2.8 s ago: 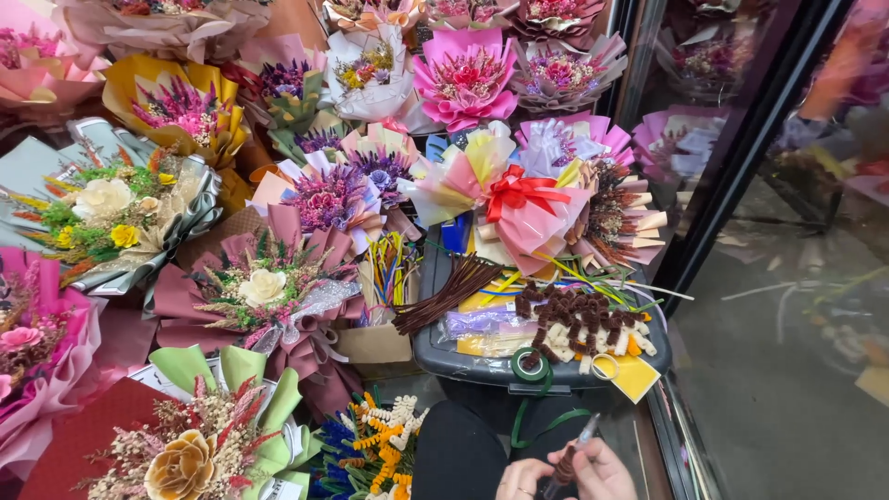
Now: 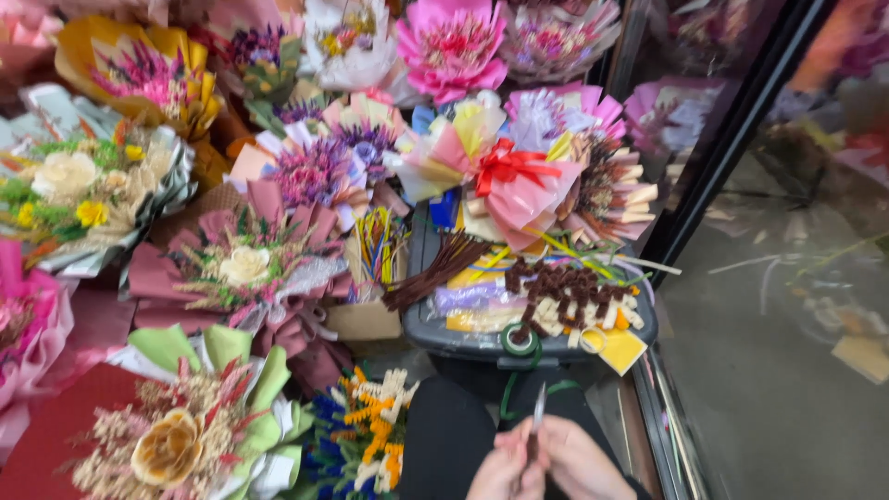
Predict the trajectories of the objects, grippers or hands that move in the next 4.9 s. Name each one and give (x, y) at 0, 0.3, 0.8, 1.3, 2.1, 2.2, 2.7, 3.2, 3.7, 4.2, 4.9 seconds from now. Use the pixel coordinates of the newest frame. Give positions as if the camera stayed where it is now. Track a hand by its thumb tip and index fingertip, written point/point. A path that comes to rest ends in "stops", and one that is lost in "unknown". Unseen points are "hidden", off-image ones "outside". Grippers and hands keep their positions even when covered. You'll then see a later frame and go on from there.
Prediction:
silver pen: (533, 436) (540, 400) (532, 433) (541, 477) (539, 457) (537, 458) (522, 446) (498, 417) (503, 406) (517, 416) (540, 480)
brown pipe cleaner: (532, 447) (539, 403) (552, 387) (564, 281) hidden hidden hidden hidden hidden hidden hidden
brown pipe cleaner: hidden hidden hidden hidden hidden hidden hidden (538, 377) (544, 438) (536, 438) (583, 370)
left hand: (522, 446)/(540, 454) (520, 407)/(541, 425) (525, 413)/(548, 423) (534, 489)/(549, 480) (536, 462)/(551, 459) (534, 462)/(549, 460) (522, 450)/(532, 438) (499, 438)/(508, 428) (495, 417)/(507, 426) (512, 431)/(518, 429) (549, 484)/(537, 490)
right hand: (531, 433)/(520, 442) (562, 396)/(541, 378) (549, 401)/(538, 393) (566, 290)/(570, 278) (469, 291)/(465, 286) (468, 289)/(466, 286) (465, 270)/(460, 265) (542, 386)/(536, 379) (554, 451)/(542, 433) (537, 440)/(527, 440) (549, 463)/(550, 453)

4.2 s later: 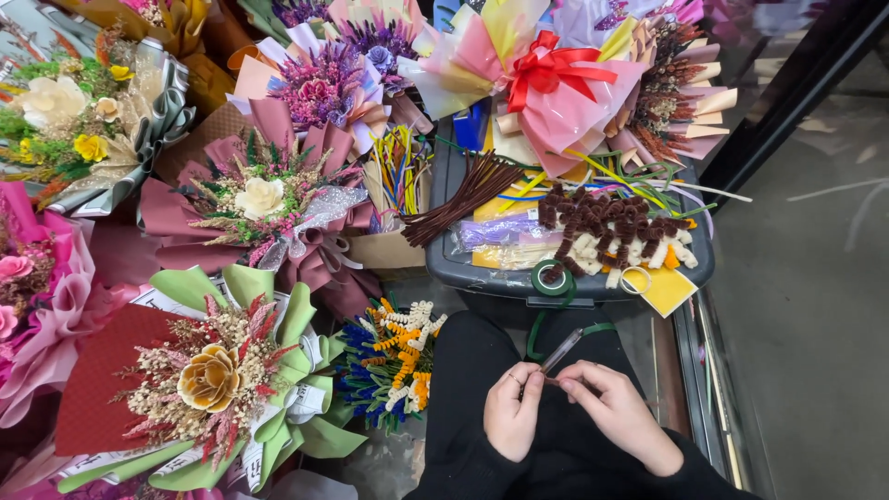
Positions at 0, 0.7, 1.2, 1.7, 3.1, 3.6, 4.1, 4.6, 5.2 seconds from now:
silver pen: (547, 364) (569, 430) (565, 384) (597, 450) (569, 396) (544, 368) (556, 416) (557, 427) (531, 370)
brown pipe cleaner: (567, 386) (627, 321) (640, 398) (611, 354) (563, 394) (553, 388) (550, 411) (549, 419) (528, 375)
left hand: (541, 380)/(547, 377) (579, 436)/(566, 439) (547, 387)/(550, 411) (576, 449)/(566, 467) (548, 399)/(549, 419) (525, 380)/(524, 394) (536, 420)/(526, 432) (528, 428)/(514, 451) (508, 381)/(504, 403)
right hand: (567, 387)/(557, 386) (581, 418)/(582, 408) (569, 415)/(568, 407) (581, 395)/(580, 389) (579, 391)/(564, 391) (576, 408)/(573, 400) (576, 403)/(570, 396) (571, 386)/(553, 389) (557, 401)/(548, 391)

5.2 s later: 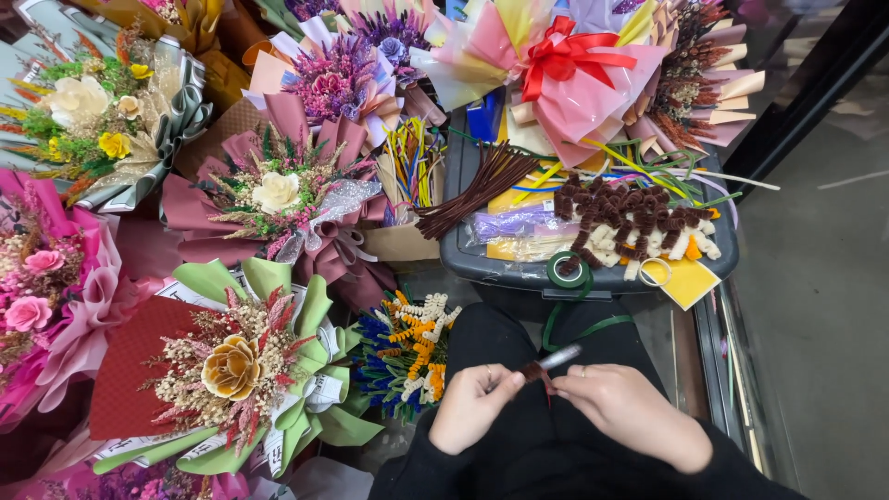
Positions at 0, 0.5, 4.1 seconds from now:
right hand: (566, 400)/(556, 389) (567, 375)/(570, 370) unknown

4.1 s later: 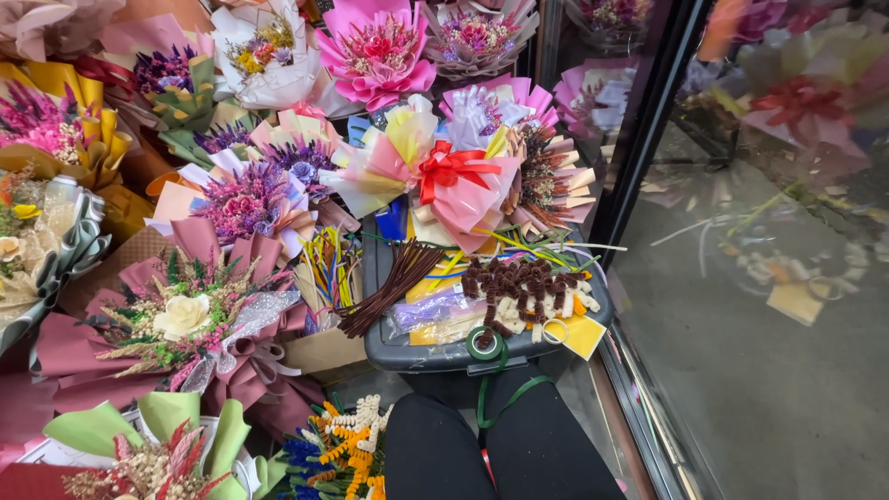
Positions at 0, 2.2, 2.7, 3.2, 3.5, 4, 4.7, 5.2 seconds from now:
brown pipe cleaner: hidden (542, 383) (509, 290) (505, 286) (501, 295) (500, 297) hidden hidden

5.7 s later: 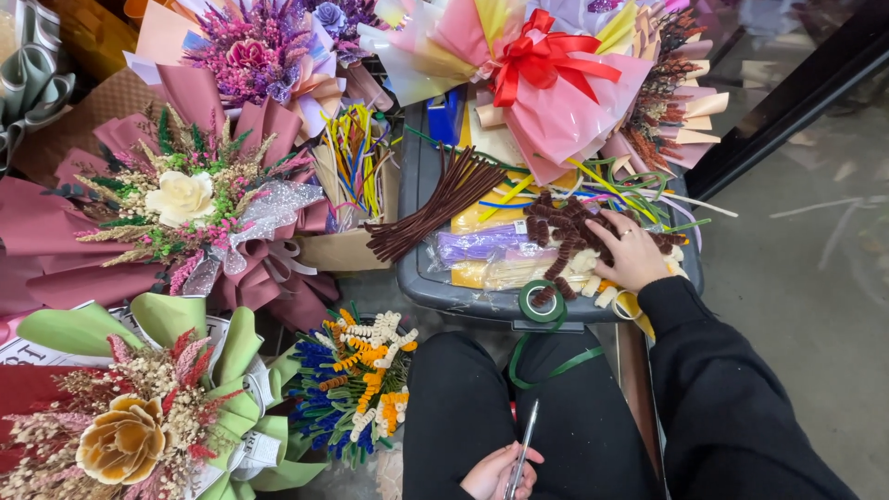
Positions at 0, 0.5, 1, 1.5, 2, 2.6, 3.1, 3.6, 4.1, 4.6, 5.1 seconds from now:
silver pen: (524, 449) (523, 450) (522, 451) (532, 447) (538, 446) (538, 430) (511, 416) (526, 402) (545, 440) outside (554, 448)
brown pipe cleaner: hidden hidden hidden hidden hidden hidden (496, 229) (619, 442) (608, 469) (607, 416) (608, 451)
left hand: (516, 442)/(540, 457) (514, 443)/(538, 458) (514, 443)/(538, 458) (523, 473)/(544, 460) (526, 462)/(548, 455) (525, 463)/(544, 452) (505, 433)/(520, 433) (530, 448)/(527, 425) (537, 464)/(543, 466) outside (529, 452)/(528, 481)
right hand: (599, 262)/(589, 219) (610, 235)/(606, 212) (623, 227)/(615, 196) (516, 221)/(508, 209) (415, 251)/(409, 244) (437, 241)/(431, 234) (483, 241)/(468, 219) (578, 449)/(571, 443) (566, 469)/(553, 461) outside (564, 487)/(559, 478)

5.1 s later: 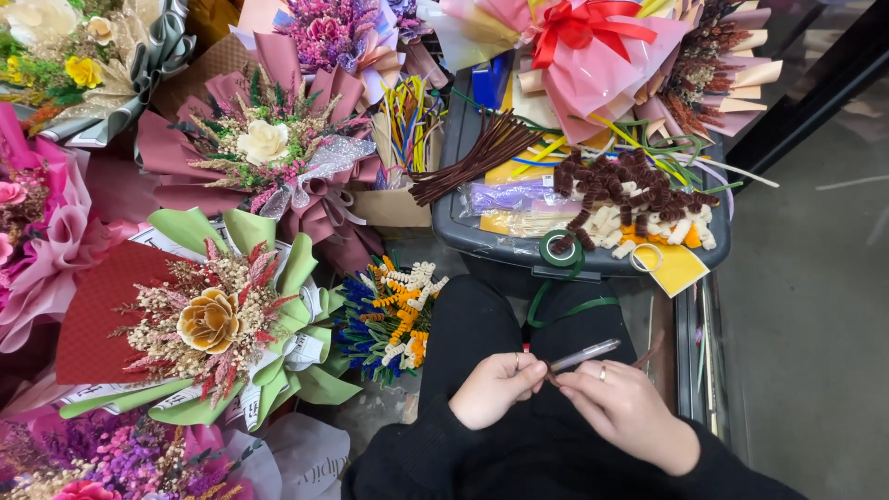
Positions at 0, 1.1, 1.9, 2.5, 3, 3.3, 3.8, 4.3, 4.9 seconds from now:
silver pen: (563, 364) (602, 440) (592, 434) (553, 348) (545, 343) (550, 344) (542, 346) (556, 382) (548, 345)
brown pipe cleaner: (611, 367) (585, 394) (577, 410) (540, 356) (540, 348) (538, 351) (538, 349) (550, 378) (540, 348)
left hand: (540, 365)/(536, 389) (565, 429)/(551, 456) (557, 429)/(544, 443) (519, 352)/(517, 379) (519, 350)/(509, 366) (519, 353)/(515, 379) (520, 354)/(511, 368) (529, 385)/(510, 401) (519, 357)/(513, 373)
right hand: (566, 391)/(562, 381) (585, 411)/(584, 409) (585, 384)/(587, 386) (561, 377)/(548, 381) (573, 365)/(568, 352) (565, 365)/(545, 362) (573, 347)/(574, 344) (562, 353)/(559, 351) (556, 360)/(550, 352)

